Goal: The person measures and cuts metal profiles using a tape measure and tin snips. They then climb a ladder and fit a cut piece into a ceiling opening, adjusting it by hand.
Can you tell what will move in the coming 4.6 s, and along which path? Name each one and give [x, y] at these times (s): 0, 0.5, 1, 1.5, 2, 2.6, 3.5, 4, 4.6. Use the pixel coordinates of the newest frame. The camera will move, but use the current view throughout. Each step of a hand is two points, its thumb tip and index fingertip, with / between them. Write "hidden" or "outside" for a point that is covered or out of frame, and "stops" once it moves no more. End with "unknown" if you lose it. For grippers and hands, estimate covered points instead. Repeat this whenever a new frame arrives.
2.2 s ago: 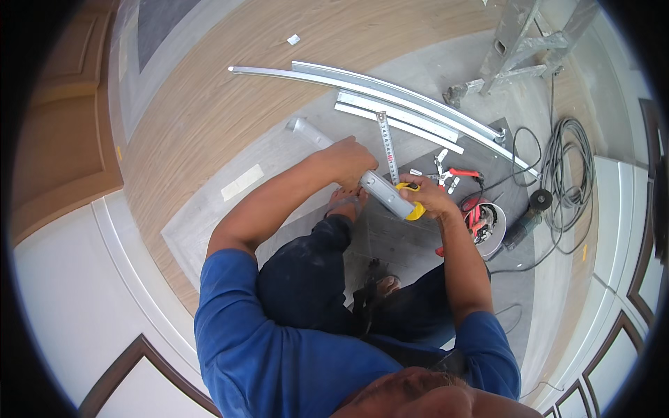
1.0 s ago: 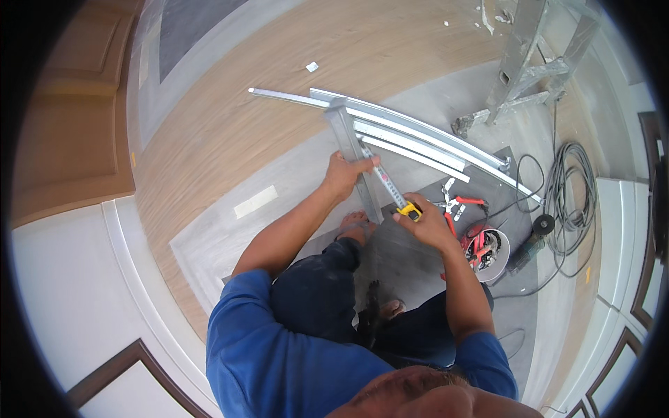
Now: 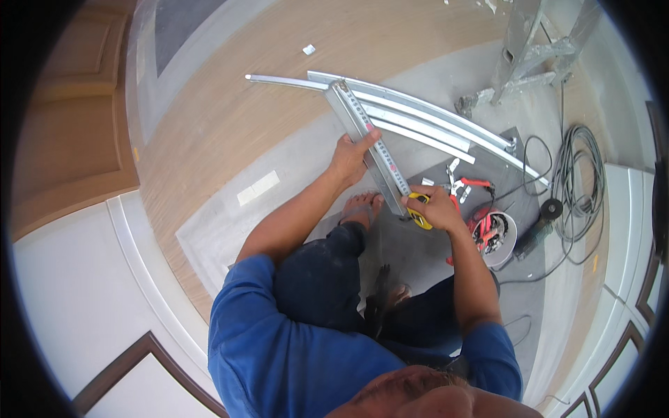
short silver metal profile: [366, 149] [353, 144] [363, 137] [389, 135] [419, 139] [423, 138] [411, 139] [407, 136] [396, 133]
yellow tape measure: [419, 210] [414, 195] [420, 190] [430, 187] [441, 189] [439, 187] [433, 187] [430, 187] [425, 185]
left hand: [376, 131]/[374, 129] [346, 115]/[353, 116] [351, 108]/[357, 111] [380, 102]/[383, 105] [414, 105]/[414, 104] [416, 104]/[416, 103] [404, 104]/[404, 105] [400, 103]/[402, 104] [387, 102]/[388, 106]
right hand: [404, 200]/[406, 193] [404, 198]/[409, 183] [423, 187]/[429, 176] [445, 187]/[452, 176] [468, 193]/[476, 183] [471, 190]/[478, 179] [462, 190]/[468, 179] [456, 187]/[463, 177] [447, 182]/[454, 171]

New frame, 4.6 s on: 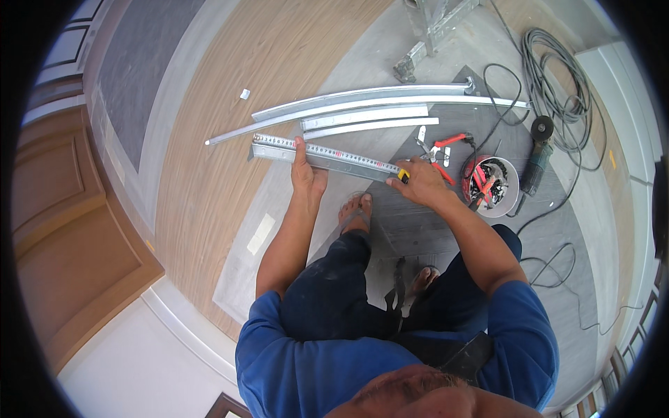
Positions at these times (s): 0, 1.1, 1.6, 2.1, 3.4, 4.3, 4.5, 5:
short silver metal profile: [320, 162] [285, 175] [217, 210] outside hidden hidden hidden hidden
yellow tape measure: [403, 176] [401, 182] [428, 214] stops
red-handled tin snips: [439, 150] [439, 150] [449, 167] [446, 173] [401, 281] [394, 284] stops
left hand: [298, 139]/[306, 139] [257, 159]/[264, 153] [170, 190]/[190, 173] unknown
right hand: [390, 182]/[398, 165] [379, 187]/[390, 169] [450, 202]/[445, 164] [454, 247]/[458, 230] outside outside outside outside

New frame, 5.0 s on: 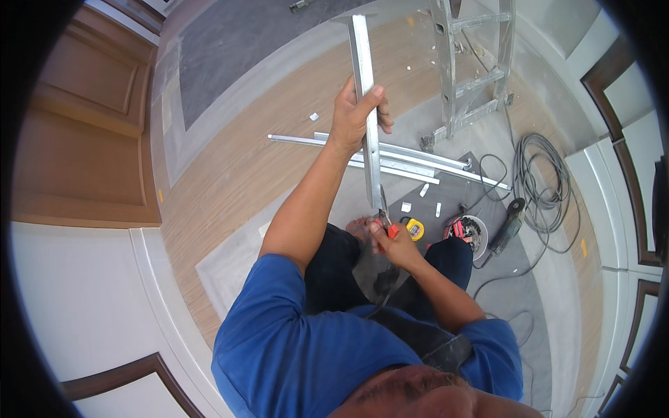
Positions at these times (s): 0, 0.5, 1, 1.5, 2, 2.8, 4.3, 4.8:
short silver metal profile: [369, 113] [363, 115] [359, 107] [365, 110] [366, 106] [373, 109] [375, 112] [348, 108]
red-handled tin snips: [389, 225] [402, 232] [404, 218] [405, 211] [401, 214] [403, 212] [393, 216] [395, 223]
left hand: [380, 85]/[371, 84] [345, 65]/[356, 84] [351, 64]/[350, 71] [363, 68]/[358, 74] [367, 68]/[362, 73] [379, 75]/[371, 78] [389, 82]/[374, 67] [329, 70]/[339, 69]
right hand: [371, 224]/[368, 228] [402, 248]/[376, 243] [395, 222]/[394, 209] [394, 213]/[392, 203] [388, 214]/[387, 222] [390, 208]/[386, 218] [377, 211]/[378, 223] [384, 230]/[379, 225]

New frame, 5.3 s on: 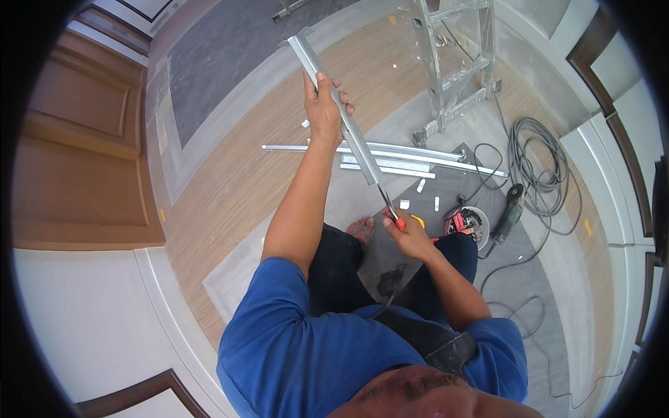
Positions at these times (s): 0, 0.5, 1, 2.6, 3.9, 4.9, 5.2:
short silver metal profile: [338, 110] [348, 115] [342, 113] [336, 125] [351, 128] [348, 127] [345, 127]
red-handled tin snips: [395, 216] [391, 208] [381, 210] [358, 225] [386, 214] [373, 221] [368, 222]
left hand: [320, 72]/[310, 65] [338, 77]/[315, 70] [336, 74]/[312, 65] [340, 92]/[305, 79] [362, 99]/[326, 85] [360, 101]/[329, 83] [355, 102]/[319, 82]
right hand: [384, 220]/[385, 211] [380, 208]/[380, 201] [372, 207]/[375, 217] [370, 217]/[351, 217] [377, 214]/[375, 211] [368, 214]/[368, 227] [364, 216]/[364, 229]

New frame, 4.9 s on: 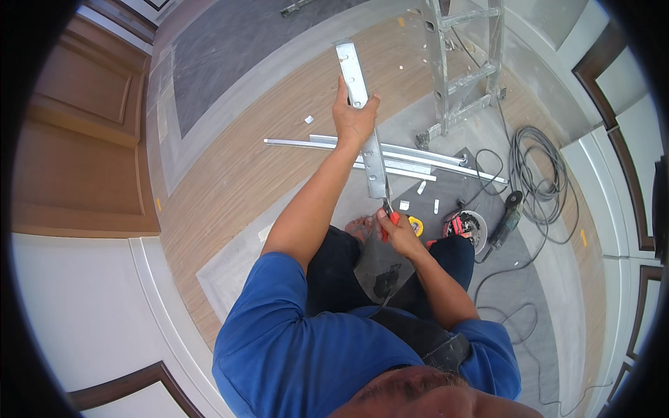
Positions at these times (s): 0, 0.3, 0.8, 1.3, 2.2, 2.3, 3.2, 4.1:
short silver metal profile: [365, 121] [362, 121] [366, 120] [368, 119] [345, 113] [351, 117] [350, 119] [381, 143]
yellow tape measure: [415, 227] [415, 227] [415, 227] [415, 227] [415, 227] [414, 226] [411, 220] [425, 168]
red-handled tin snips: [391, 215] [381, 218] [382, 211] [393, 214] [400, 211] [403, 214] [419, 209] [419, 209]
left hand: [379, 96]/[347, 76] [374, 98]/[338, 75] [379, 98]/[345, 75] [381, 96]/[347, 76] [324, 71]/[333, 78] [323, 75]/[340, 81] [316, 71]/[337, 70] [406, 130]/[401, 119]
right hand: [378, 211]/[377, 223] [374, 212]/[373, 225] [375, 209]/[375, 224] [373, 211]/[371, 224] [393, 219]/[403, 207] [397, 220]/[403, 206] [410, 227]/[413, 217] [426, 161]/[420, 140]

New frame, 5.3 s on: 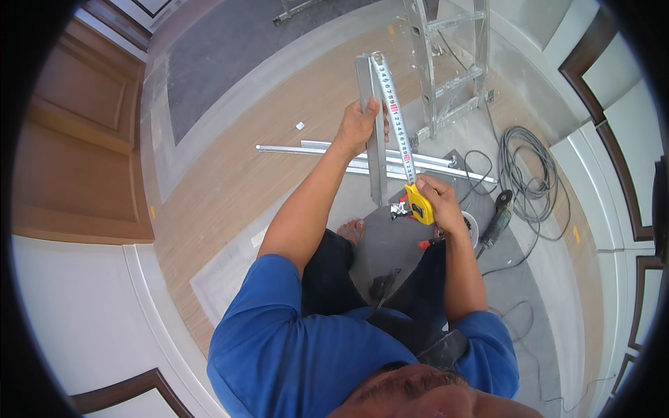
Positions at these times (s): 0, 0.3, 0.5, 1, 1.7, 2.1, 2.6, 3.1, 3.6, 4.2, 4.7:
short silver metal profile: [374, 130] [367, 135] [355, 126] [358, 123] [345, 130] [335, 110] [323, 114] [310, 115] [331, 109] [348, 108] [356, 102]
yellow tape measure: [419, 205] [416, 212] [424, 214] [424, 206] [406, 229] [392, 230] [397, 244] stops
red-handled tin snips: [401, 210] [401, 210] [401, 210] [401, 210] [401, 210] [401, 210] [411, 181] [398, 169] [409, 149] [426, 154] [437, 148]
left hand: [376, 99]/[383, 111] [345, 87]/[367, 99] [328, 82]/[351, 88] [331, 80]/[353, 85] [308, 92]/[328, 99] [300, 80]/[312, 83] [289, 84]/[298, 86] [272, 86]/[281, 87] [305, 75]/[309, 81] [325, 75]/[330, 82] [345, 75]/[345, 82]
right hand: [417, 183]/[410, 184] [409, 196]/[406, 194] [411, 208]/[413, 201] [411, 202]/[415, 197] [398, 213]/[399, 215] [386, 216]/[393, 217] [412, 204]/[407, 187] [397, 197]/[401, 192] [396, 191]/[397, 180] [406, 188]/[410, 187] [410, 182]/[416, 189]

